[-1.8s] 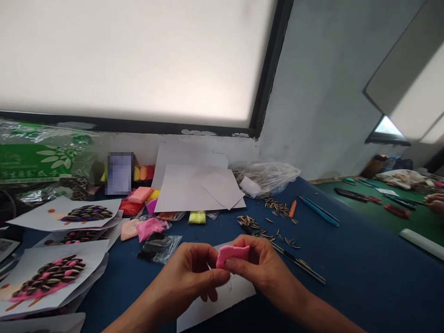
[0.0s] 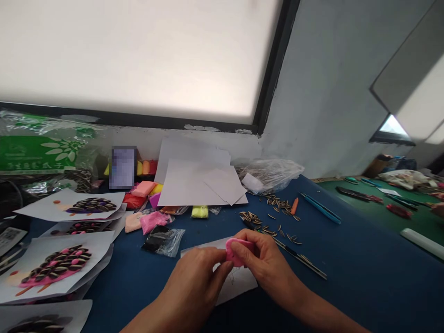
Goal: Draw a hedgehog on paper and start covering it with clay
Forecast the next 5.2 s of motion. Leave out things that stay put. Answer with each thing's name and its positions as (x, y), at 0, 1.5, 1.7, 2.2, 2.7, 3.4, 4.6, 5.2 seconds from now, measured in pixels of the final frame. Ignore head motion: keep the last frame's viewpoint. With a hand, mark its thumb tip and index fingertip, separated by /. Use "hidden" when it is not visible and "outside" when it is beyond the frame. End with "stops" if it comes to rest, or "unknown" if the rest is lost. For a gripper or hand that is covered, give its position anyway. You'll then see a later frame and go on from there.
left hand: (235, 257)/(235, 275) (241, 262)/(238, 268) (241, 256)/(240, 253) (235, 256)/(241, 253) (232, 257)/(241, 265) (230, 256)/(238, 266) (236, 261)/(238, 267) (240, 265)/(240, 276)

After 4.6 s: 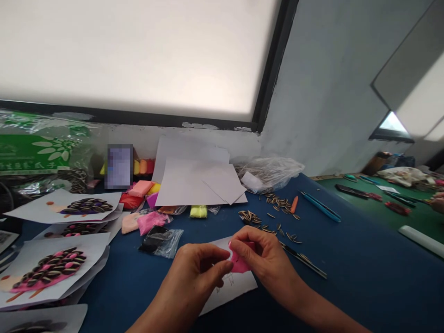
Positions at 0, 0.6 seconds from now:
left hand: (236, 262)/(238, 268) (240, 266)/(239, 277)

